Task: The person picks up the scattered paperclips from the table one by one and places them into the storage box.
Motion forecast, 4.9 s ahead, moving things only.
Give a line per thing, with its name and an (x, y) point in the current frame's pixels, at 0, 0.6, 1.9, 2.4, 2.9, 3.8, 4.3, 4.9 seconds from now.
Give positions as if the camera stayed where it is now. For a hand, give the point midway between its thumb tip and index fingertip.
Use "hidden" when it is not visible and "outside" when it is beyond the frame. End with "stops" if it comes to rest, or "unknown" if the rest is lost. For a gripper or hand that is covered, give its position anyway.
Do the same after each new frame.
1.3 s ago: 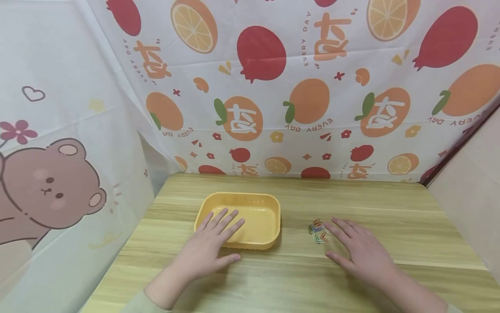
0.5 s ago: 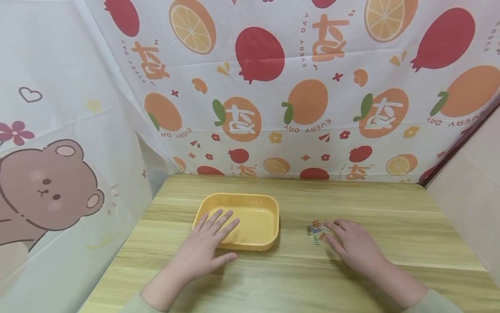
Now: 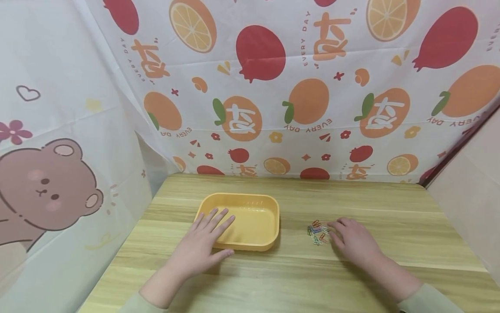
white paperclip: (326, 229) (326, 229) (323, 227) (323, 227) (323, 227) (323, 227) (321, 222) (316, 216)
right hand: (316, 230) (316, 230) (312, 229) (313, 230) (313, 230) (313, 230) (311, 225) (303, 218)

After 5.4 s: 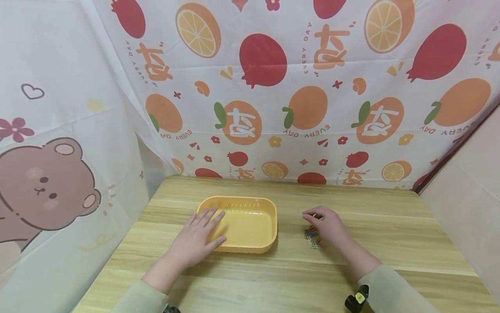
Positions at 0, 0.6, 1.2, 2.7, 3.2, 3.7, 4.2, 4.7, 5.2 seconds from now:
white paperclip: (302, 214) (283, 209) (262, 210) (241, 229) (241, 231) (241, 233) stops
right hand: (290, 216) (272, 210) (250, 212) (227, 232) (229, 236) (228, 237) (225, 231) (224, 226) (227, 219)

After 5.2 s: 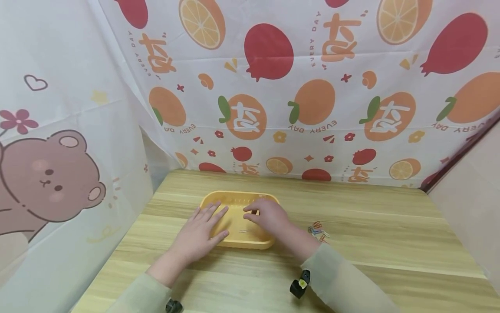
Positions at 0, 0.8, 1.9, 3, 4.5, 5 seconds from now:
right hand: (230, 215) (267, 208) (315, 226) (314, 234) stops

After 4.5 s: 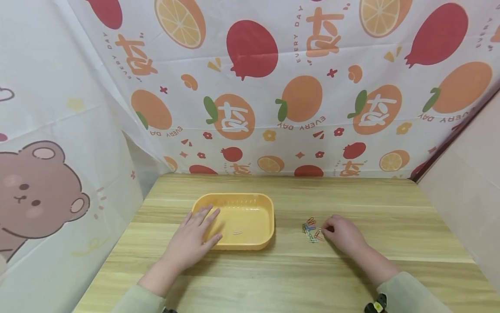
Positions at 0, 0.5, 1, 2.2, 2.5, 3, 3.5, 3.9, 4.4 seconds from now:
white paperclip: (320, 230) (320, 228) (318, 223) (291, 208) (276, 205) (255, 207) (242, 210) (236, 216) (239, 227)
right hand: (310, 233) (311, 230) (308, 225) (279, 210) (264, 207) (243, 209) (229, 213) (223, 219) (227, 228)

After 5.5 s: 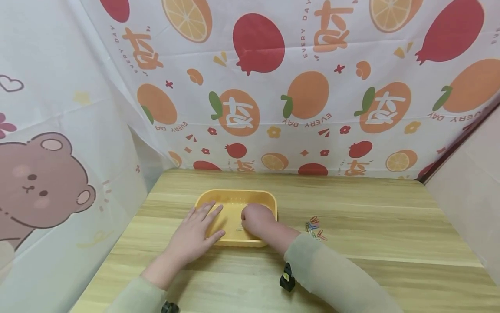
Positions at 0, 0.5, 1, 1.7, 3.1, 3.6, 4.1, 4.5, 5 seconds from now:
right hand: (233, 225) (224, 217) (224, 209) (243, 200) (305, 227) (306, 234) (303, 240) stops

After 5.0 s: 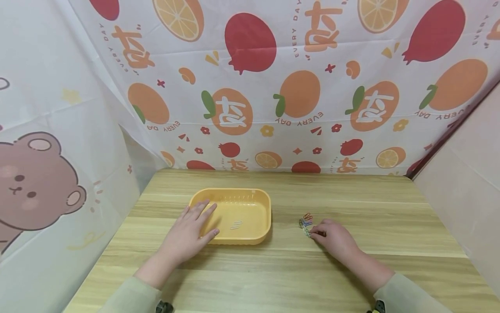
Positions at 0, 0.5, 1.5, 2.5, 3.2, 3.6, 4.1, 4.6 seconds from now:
pale paperclip: (309, 233) (309, 230) (302, 222) (271, 207) (245, 203) (238, 205) (231, 211) (236, 219)
right hand: (297, 237) (298, 235) (291, 226) (259, 208) (232, 205) (225, 208) (218, 213) (223, 218)

